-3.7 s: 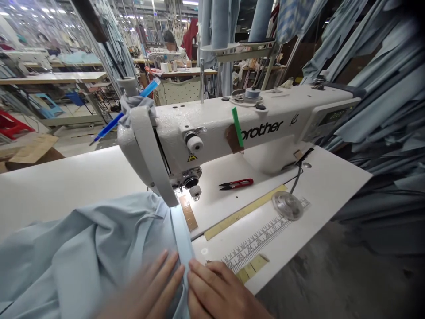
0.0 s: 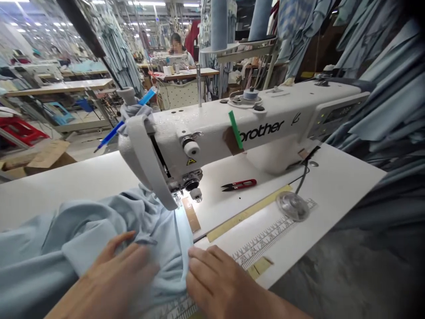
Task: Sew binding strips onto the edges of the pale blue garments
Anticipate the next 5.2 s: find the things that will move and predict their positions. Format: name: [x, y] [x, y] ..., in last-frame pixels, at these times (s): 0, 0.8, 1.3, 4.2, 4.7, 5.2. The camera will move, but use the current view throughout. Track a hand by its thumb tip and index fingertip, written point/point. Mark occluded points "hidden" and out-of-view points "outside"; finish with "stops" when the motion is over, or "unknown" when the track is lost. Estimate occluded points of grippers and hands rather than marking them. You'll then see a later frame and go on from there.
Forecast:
pale blue garment: [93, 244] [105, 237] [104, 247] outside hidden hidden
right hand: [197, 279]/[190, 281] [187, 250]/[186, 255] [185, 260]/[185, 261] unknown

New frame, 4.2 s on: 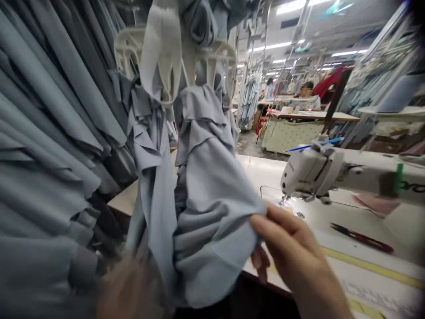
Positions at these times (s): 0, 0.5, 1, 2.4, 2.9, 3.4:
pale blue garment: [203, 204] [190, 183] [167, 146] hidden hidden hidden
pale blue garment: hidden hidden [223, 221] [227, 192] [217, 181] hidden
right hand: [243, 223]/[240, 239] outside/[226, 310] [267, 210]/[253, 206] [258, 218]/[259, 218] [276, 240]/[269, 245] unknown

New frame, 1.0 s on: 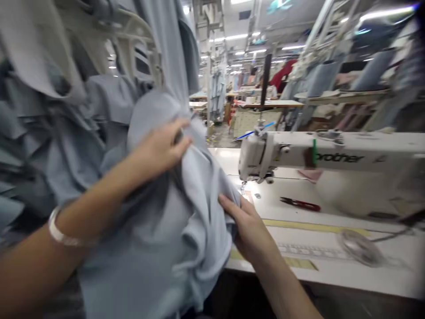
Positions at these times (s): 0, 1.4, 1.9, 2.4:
pale blue garment: [169, 222] [160, 192] [154, 181] hidden
left hand: [199, 152]/[201, 146] [174, 173]/[174, 168] unknown
right hand: [213, 199]/[206, 197] [200, 210]/[199, 210] [216, 228]/[209, 235] unknown

